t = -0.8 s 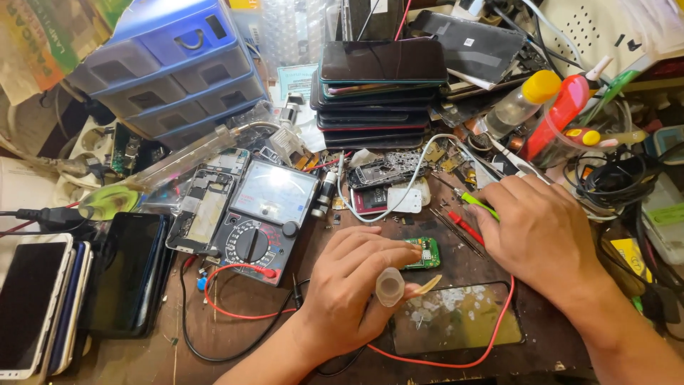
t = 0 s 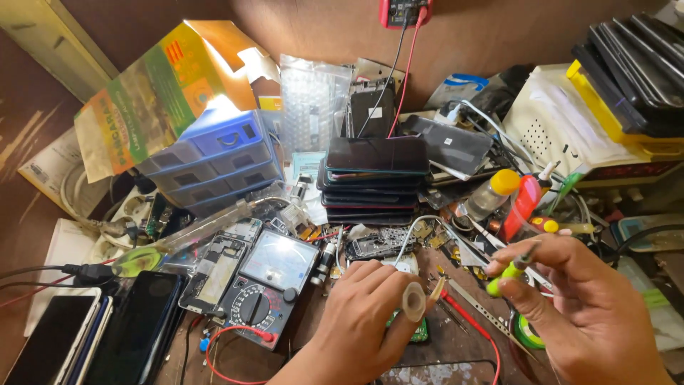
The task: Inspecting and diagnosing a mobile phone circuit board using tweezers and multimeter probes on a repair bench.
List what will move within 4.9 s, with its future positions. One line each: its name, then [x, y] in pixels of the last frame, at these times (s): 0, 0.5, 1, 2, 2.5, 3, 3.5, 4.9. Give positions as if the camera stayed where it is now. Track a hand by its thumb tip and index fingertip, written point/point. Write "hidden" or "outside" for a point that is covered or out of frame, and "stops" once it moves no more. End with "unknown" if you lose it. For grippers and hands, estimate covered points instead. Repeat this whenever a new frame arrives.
green-handled screwdriver: [512, 271] [455, 287] [437, 299] [569, 239] [615, 238] [597, 244] stops
clear flux syringe with red tip: [413, 303] [415, 308] [414, 313] [518, 274] [568, 277] [560, 279] stops
metal tweezers: [468, 243] [468, 243] [468, 243] [468, 243] [468, 243] [468, 243] [468, 243] [520, 259]
left hand: [428, 301]/[414, 301] [419, 303]/[398, 313] [434, 347]/[417, 274] [438, 326]/[422, 279] [485, 258]/[495, 261] [498, 273]/[501, 248] [502, 270]/[498, 252] [472, 250]/[482, 256]
right hand: [508, 285]/[508, 266] [442, 300]/[448, 278] [436, 298]/[413, 293] [576, 243]/[544, 237] [609, 244]/[580, 240] [593, 252]/[559, 242] [583, 246]/[557, 243] [586, 249]/[556, 243]

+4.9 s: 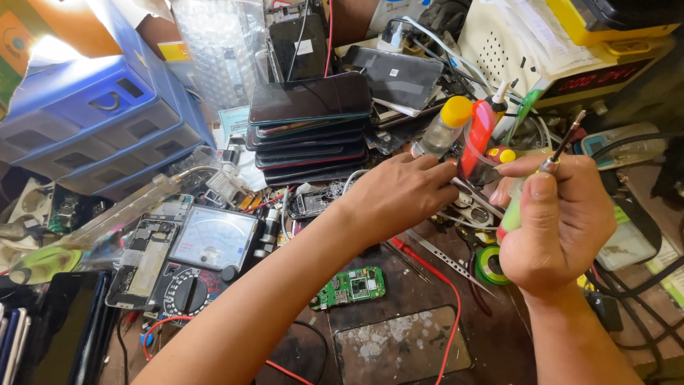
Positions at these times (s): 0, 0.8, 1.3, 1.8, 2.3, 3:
green-handled screwdriver: [549, 167] [547, 174] [498, 157] [446, 201] [411, 195] [420, 206]
clear flux syringe with red tip: [512, 216] [506, 221] [462, 205] [413, 245] [377, 252] [383, 260]
metal tweezers: [476, 197] [405, 95] [344, 289] [259, 287] [243, 281] [262, 288]
left hand: [429, 194]/[438, 199] [405, 71]/[398, 40] [298, 294]/[362, 233] [323, 282]/[349, 268] [319, 283]/[316, 270] [332, 288]/[320, 278]
right hand: [539, 178]/[510, 175] [537, 179]/[509, 179] [504, 159]/[480, 156] [467, 176]/[439, 218] [428, 175]/[418, 197] [436, 191]/[433, 212]

